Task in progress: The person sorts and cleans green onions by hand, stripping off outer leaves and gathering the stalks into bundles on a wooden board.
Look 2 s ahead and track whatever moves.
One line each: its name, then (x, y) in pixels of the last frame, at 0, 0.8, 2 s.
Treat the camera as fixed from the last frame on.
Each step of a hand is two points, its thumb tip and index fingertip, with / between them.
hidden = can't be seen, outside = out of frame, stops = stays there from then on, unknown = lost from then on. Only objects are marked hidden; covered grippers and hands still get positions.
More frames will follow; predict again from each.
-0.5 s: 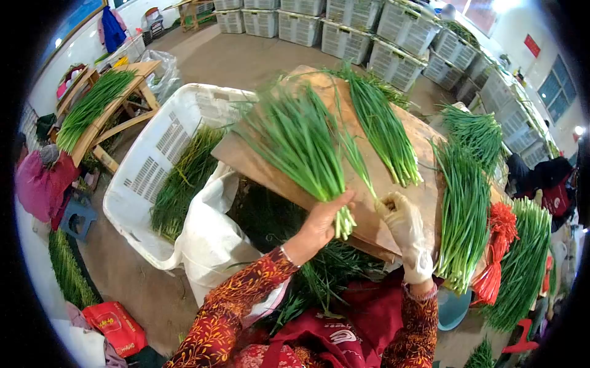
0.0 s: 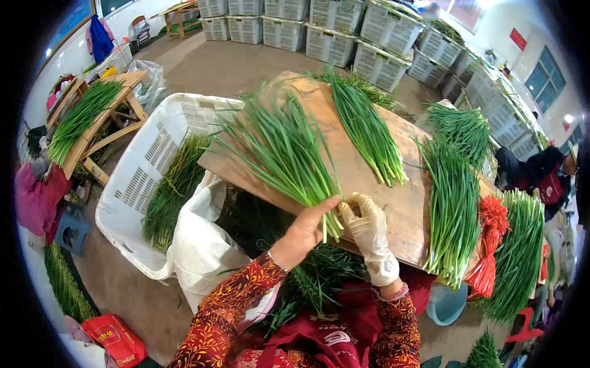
bunch of green onions: (288, 155) (271, 153) (293, 150)
left hand: (336, 199)/(338, 198) (325, 191)/(327, 185) (334, 194)/(336, 191)
right hand: (343, 205)/(348, 204) (377, 170)/(384, 171) (329, 242)/(334, 239)

